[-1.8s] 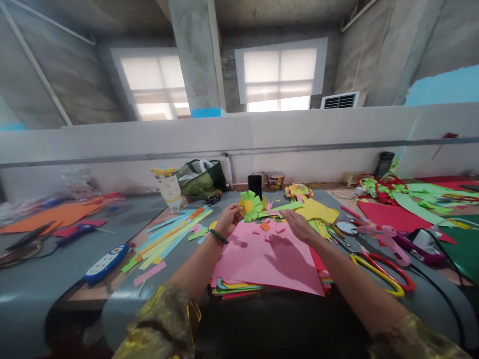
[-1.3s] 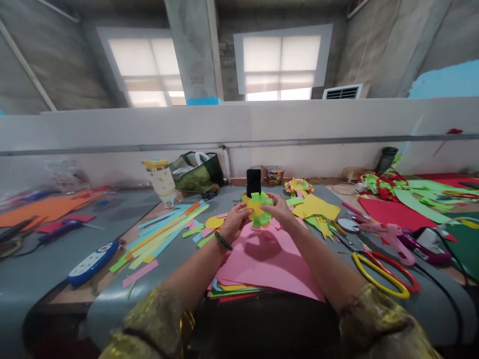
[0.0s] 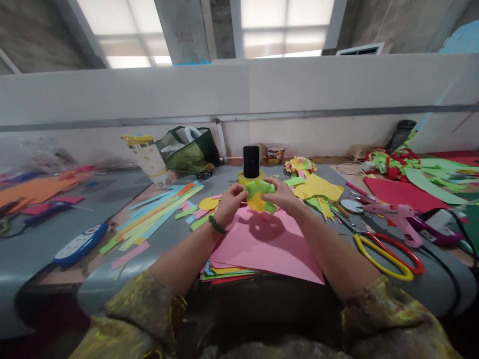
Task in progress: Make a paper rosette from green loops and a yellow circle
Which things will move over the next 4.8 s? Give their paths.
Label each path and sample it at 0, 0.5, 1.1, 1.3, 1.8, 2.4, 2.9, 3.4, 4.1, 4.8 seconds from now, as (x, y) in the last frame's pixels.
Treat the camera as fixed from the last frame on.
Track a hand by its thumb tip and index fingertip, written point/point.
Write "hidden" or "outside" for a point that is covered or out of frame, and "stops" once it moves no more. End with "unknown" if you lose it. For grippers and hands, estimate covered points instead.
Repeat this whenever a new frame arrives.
left hand: (254, 192)/(243, 193) (257, 196)/(248, 196) (256, 197)/(249, 197) (256, 197)/(248, 197) (256, 196)/(248, 197) (256, 196)/(247, 197) (259, 200)/(256, 196) (259, 204)/(259, 197) (255, 197)/(253, 191) (254, 199)/(251, 190)
right hand: (260, 197)/(257, 183) (259, 196)/(257, 185) (259, 197)/(257, 187) (259, 197)/(256, 187) (259, 198)/(256, 188) (260, 197)/(257, 188) (259, 197)/(255, 186) (258, 198)/(255, 185) (262, 196)/(260, 184) (288, 163)/(282, 164)

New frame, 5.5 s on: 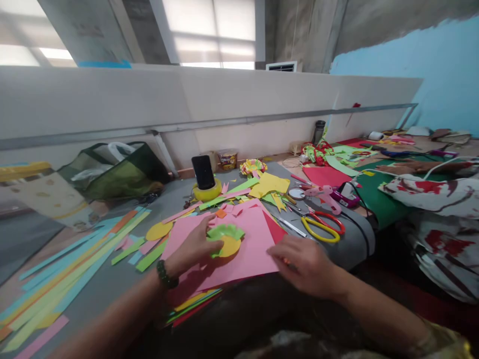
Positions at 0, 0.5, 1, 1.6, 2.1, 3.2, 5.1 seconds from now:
green and yellow paper rosette: (226, 241) (229, 252) (227, 258) (229, 253) (230, 254) (230, 253) (226, 253)
pink hot glue gun: (323, 195) (323, 195) (323, 195) (349, 182) (259, 244) (248, 247) (327, 192)
left hand: (223, 242)/(221, 221) (229, 266)/(229, 262) (252, 335)/(240, 269) (252, 330)/(241, 270) (236, 302)/(242, 273) (243, 309)/(244, 278) (241, 300)/(237, 283)
right hand: (275, 260)/(263, 268) (305, 223)/(299, 226) (319, 204)/(334, 212) (330, 191)/(340, 199) (258, 264)/(246, 248) (249, 265)/(238, 255) (317, 195)/(331, 205)

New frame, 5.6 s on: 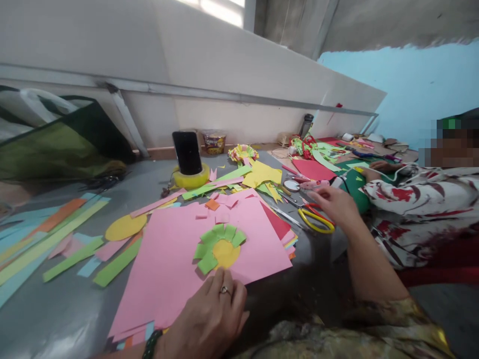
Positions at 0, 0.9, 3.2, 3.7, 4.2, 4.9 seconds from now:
green and yellow paper rosette: (220, 249) (229, 246) (259, 229) (284, 205) (250, 205) (221, 240)
left hand: (244, 299)/(239, 282) (248, 261)/(242, 254) unknown
right hand: (305, 193)/(310, 199) (280, 213)/(281, 218) (246, 163)/(258, 177) (262, 115)/(271, 134) (277, 106)/(284, 129) outside/(352, 46)

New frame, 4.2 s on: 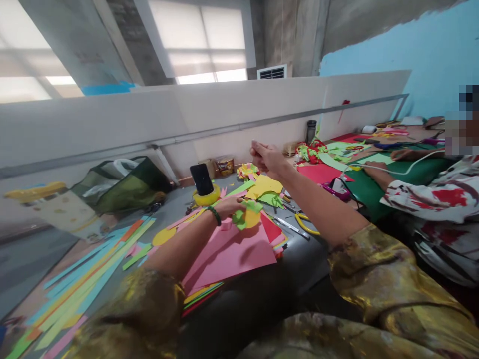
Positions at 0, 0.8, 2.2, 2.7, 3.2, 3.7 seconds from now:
green and yellow paper rosette: (248, 214) (221, 243) stops
left hand: (252, 209)/(250, 210) (280, 187)/(270, 196) (337, 320)/(326, 267) (296, 308)/(289, 288) (241, 339)/(309, 268) (222, 262)/(273, 243)
right hand: (245, 137)/(252, 153) (239, 78)/(244, 114) (376, 243)/(384, 270) unknown

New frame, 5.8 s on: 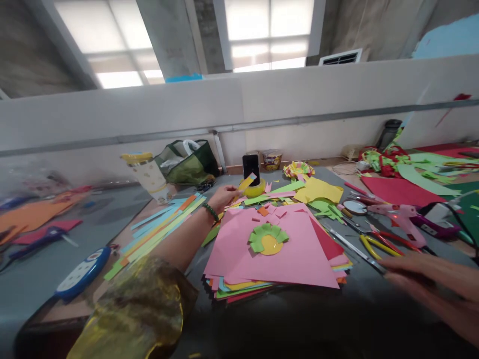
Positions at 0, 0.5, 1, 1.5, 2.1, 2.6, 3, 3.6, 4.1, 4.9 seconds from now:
light blue paper ribbon tail: (252, 177) (255, 183) (251, 201) (259, 183) (283, 242) (284, 252) (284, 251) (288, 250) (287, 249) (277, 243)
yellow paper ribbon tail: (244, 185) (256, 193) (260, 207) (241, 206) (237, 215) (234, 222) stops
left hand: (245, 184)/(243, 189) (267, 201)/(255, 202) (262, 202)/(253, 198) (242, 191)/(237, 197) (250, 233)/(263, 241) (256, 240)/(262, 250) (269, 244)/(276, 244) (263, 244)/(279, 246) (272, 249)/(275, 252) (264, 240)/(275, 233)
right hand: (374, 270)/(365, 260) (251, 193)/(260, 198) (255, 193)/(260, 189) (259, 188)/(256, 180) (288, 243)/(294, 249) (287, 250)/(292, 250) (286, 250)/(291, 251) (293, 249)/(296, 244) (296, 242)/(300, 247) (294, 249)/(278, 247)

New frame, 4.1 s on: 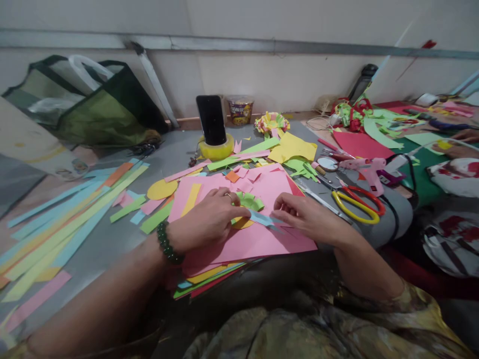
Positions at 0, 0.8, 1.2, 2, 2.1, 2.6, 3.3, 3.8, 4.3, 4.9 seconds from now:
pink hot glue gun: (367, 170) (367, 170) (367, 170) (367, 170) (367, 170) (367, 170) (367, 170) hidden hidden (290, 229)
light blue paper ribbon tail: (263, 219) (251, 215) (252, 214) (256, 216) (257, 217) (260, 218) (263, 220) stops
left hand: (245, 221)/(249, 222) (235, 213)/(247, 202) (227, 214)/(244, 200) (229, 214)/(244, 203) (230, 214)/(245, 203) (230, 213)/(246, 201) (192, 180)/(188, 185) (202, 188)/(195, 189) (226, 217)/(232, 224) (225, 224)/(234, 224)
right hand: (273, 210)/(276, 214) (269, 217)/(251, 217) (269, 216)/(250, 216) (259, 215)/(255, 218) (260, 215)/(255, 218) (265, 211)/(252, 216) (255, 157)/(238, 160) (338, 139)/(318, 132) unknown

